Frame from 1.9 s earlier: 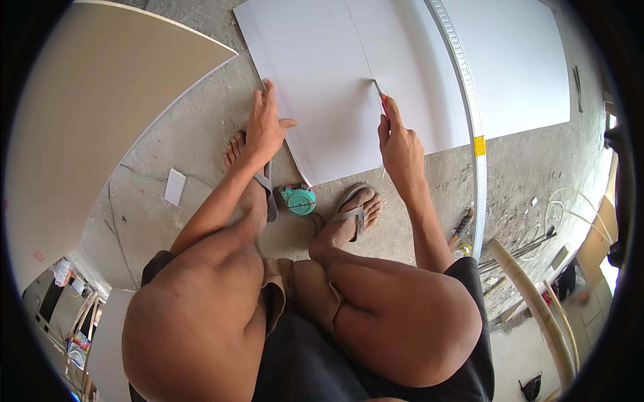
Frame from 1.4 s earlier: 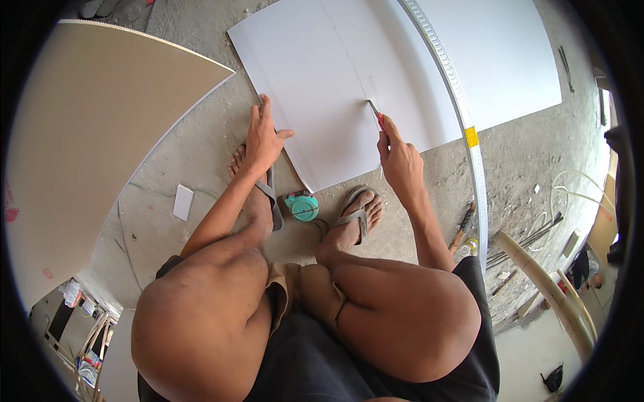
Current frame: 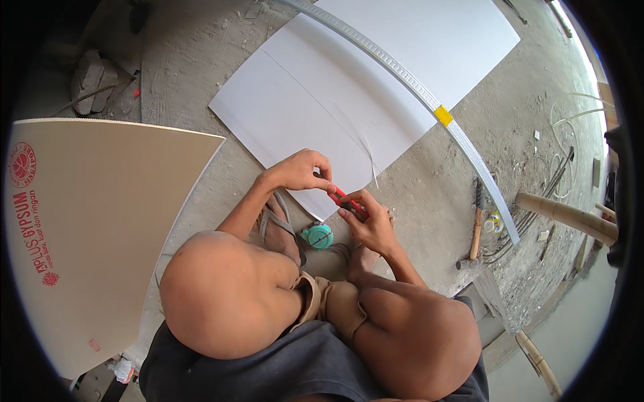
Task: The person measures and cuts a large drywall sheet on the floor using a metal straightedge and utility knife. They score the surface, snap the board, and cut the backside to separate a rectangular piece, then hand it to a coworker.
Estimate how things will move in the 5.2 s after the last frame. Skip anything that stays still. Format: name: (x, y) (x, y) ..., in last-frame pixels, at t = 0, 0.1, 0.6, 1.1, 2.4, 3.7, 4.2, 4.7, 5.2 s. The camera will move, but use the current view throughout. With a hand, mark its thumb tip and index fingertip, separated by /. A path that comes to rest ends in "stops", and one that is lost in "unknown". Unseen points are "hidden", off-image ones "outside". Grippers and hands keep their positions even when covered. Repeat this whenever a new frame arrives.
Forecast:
red utility knife: (347, 201) (345, 200) (323, 169) (269, 75) (215, 69) stops
metal straightedge with yellow tape: (411, 81) (411, 81) (411, 81) (411, 81) (215, 52) (202, 53) stops
large white drywall sheet: (362, 85) (362, 85) (362, 85) (362, 85) (362, 85) (370, 73) (408, 55) (405, 64) (424, 49)
left hand: (333, 191)/(326, 186) (330, 191)/(322, 186) (327, 161)/(338, 168) (260, 55)/(265, 66) (263, 75)/(272, 84) (287, 43)/(262, 44) (289, 17)/(270, 36) (272, 13)/(268, 24) outside/(280, 11)
right hand: (342, 212)/(346, 202) (341, 211)/(348, 201) (322, 189)/(350, 184) (435, 141)/(467, 112) (183, 23)/(206, 19) (415, 144)/(409, 147) (449, 138)/(435, 137) (465, 129)/(446, 130) (460, 130)/(443, 132)

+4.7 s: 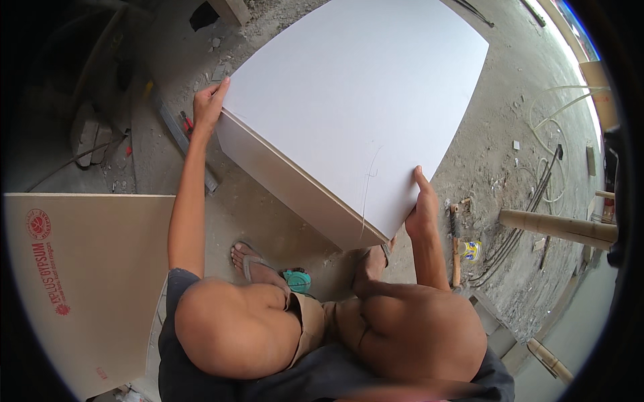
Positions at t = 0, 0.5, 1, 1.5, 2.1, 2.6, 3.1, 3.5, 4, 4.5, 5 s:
red utility knife: (187, 123) (187, 123) (187, 123) (187, 123) (187, 123) (191, 126) (116, 64) (198, 56) (208, 42) (315, 121) (304, 130)
large white drywall sheet: (352, 111) (377, 91) (400, 42) (547, 72) (339, 56) (350, 72) (354, 33) outside outside outside outside
left hand: (227, 80)/(229, 87) (258, 55)/(235, 76) outside (375, 48)/(304, 32) (163, 109)/(157, 111) (198, 133)/(195, 137) (128, 64)/(128, 79) (215, 70)/(192, 66) (227, 77)/(194, 61) (156, 76)/(162, 96) (165, 62)/(162, 69)
right hand: (421, 165)/(405, 167) (419, 165)/(405, 169) (378, 139)/(360, 142) (443, 31)/outside (405, 31)/(416, 3) (453, 43)/(432, 16) (449, 46)/(416, 35) (391, 39)/(331, 43) (206, 41)/(214, 79) (304, 119)/(320, 132) (302, 127)/(309, 138)

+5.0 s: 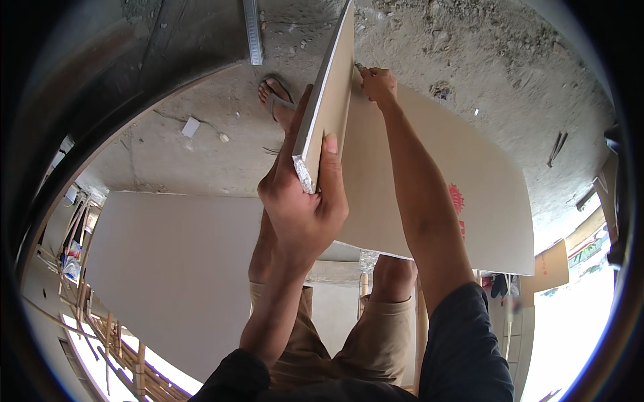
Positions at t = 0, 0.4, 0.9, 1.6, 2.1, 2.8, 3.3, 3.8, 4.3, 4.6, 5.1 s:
red utility knife: (365, 74) (363, 77) (361, 88) (361, 137) (357, 205) (440, 233) (437, 219) (466, 195) (555, 252) (564, 305) (536, 400)
large white drywall sheet: (448, 176) (447, 180) (451, 186) (454, 210) (450, 215) (453, 179) (469, 183) (454, 176) (488, 192) (508, 259) (462, 379)
narrow rectangular drywall piece: hidden hidden hidden hidden hidden (234, 98) (416, 21) outside stops
left hand: (327, 145)/(315, 110) (339, 140)/(333, 132) (336, 140)/(329, 124) (321, 135)/(319, 130) (318, 126)/(317, 119) (184, 86)/(186, 90) outside (397, 189)/(380, 179) (460, 284)/(451, 252) (479, 326)/(484, 321) outside
right hand: (366, 69)/(362, 79) (361, 73)/(360, 88) (355, 83)/(361, 98) (360, 133)/(358, 142) (362, 207)/(354, 198) (435, 249)/(447, 239) (443, 234)/(447, 217) (469, 220)/(474, 211) (543, 269)/(546, 259) (557, 312)/(556, 304) outside/(534, 399)

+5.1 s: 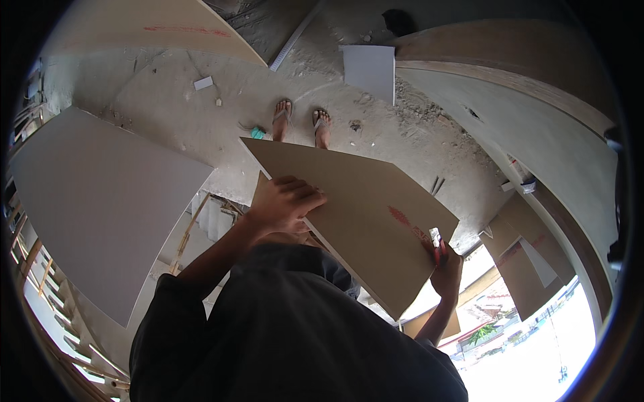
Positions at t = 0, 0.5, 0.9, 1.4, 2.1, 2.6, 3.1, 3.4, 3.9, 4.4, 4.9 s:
red utility knife: (439, 249) (428, 181) (412, 154) (388, 165) (345, 99) (329, 99) (333, 122) (274, 175) (259, 176) (254, 177) (265, 177)
large white drywall sheet: (362, 211) (365, 185) (377, 177) (366, 192) (358, 164) (347, 152) (337, 155) (337, 155) (321, 162) stops
left hand: (317, 218)/(323, 198) (305, 175)/(299, 167) (321, 164)/(316, 157) (316, 176)/(309, 169) (294, 132)/(282, 127) (283, 85)/(279, 79) (282, 76)/(281, 71) (303, 90)/(303, 82) (322, 87)/(320, 85) (332, 81)/(329, 80) (319, 99)/(315, 92)
right hand: (435, 245)/(436, 250) (432, 202)/(427, 190) (421, 180)/(417, 172) (396, 186)/(392, 183) (346, 114)/(344, 111) (331, 109)/(329, 108) (323, 128)/(329, 127) (275, 171)/(275, 175) (265, 171)/(268, 165) (264, 176)/(269, 170) (271, 173)/(273, 168)

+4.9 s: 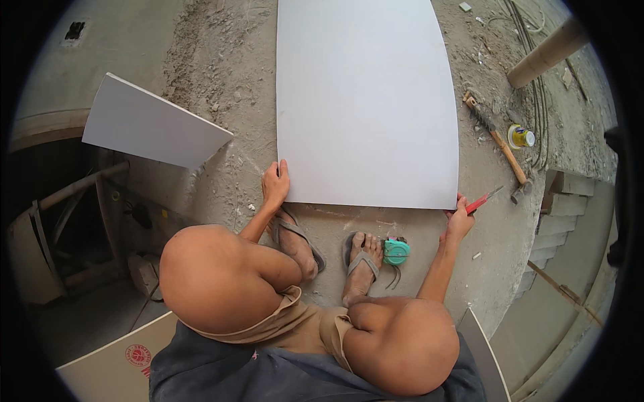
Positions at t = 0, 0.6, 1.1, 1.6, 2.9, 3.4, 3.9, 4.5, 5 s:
red utility knife: (475, 205) (407, 247) (419, 205) (397, 197) (439, 201) (398, 211) (386, 218) (395, 223) (393, 222)
large white drywall sheet: (364, 95) (352, 156) stops
teal tape measure: (395, 250) (394, 250) (384, 203) (345, 212) (306, 199) (302, 204) stops
left hand: (282, 159)/(280, 170) (346, 173)/(338, 176) (396, 218)/(393, 204) (351, 217)/(355, 209) (307, 204)/(323, 195) (308, 207)/(322, 197) stops
right hand: (465, 195)/(455, 192) (388, 257)/(406, 250) (396, 204)/(397, 220) (368, 211)/(387, 219) (446, 194)/(441, 187) (394, 215)/(396, 208) (384, 221)/(389, 209) (392, 223)/(398, 216) (390, 223)/(394, 215)

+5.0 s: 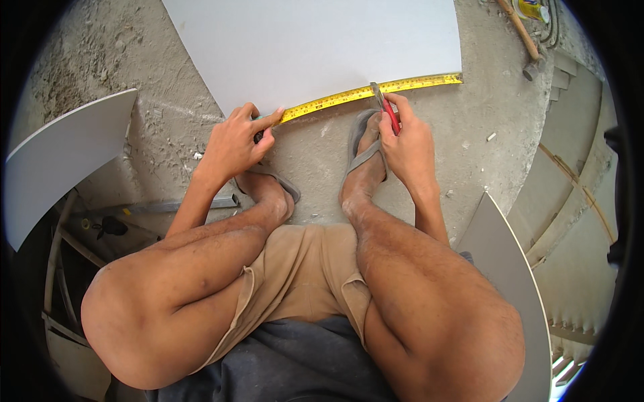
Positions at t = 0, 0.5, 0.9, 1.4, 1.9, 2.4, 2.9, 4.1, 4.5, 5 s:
red utility knife: (388, 113) (382, 113) (381, 113) (368, 97) (405, 103) (453, 116) outside hidden hidden hidden
teal tape measure: (259, 132) (259, 132) (258, 132) (258, 133) (264, 132) (267, 117) (247, 40) (103, 54) hidden hidden
right hand: (386, 115)/(387, 102) (381, 118)/(382, 102) (380, 119)/(381, 103) (373, 127)/(376, 99) (364, 97)/(364, 94) (437, 107)/(459, 64) (438, 31)/(445, 8) unknown

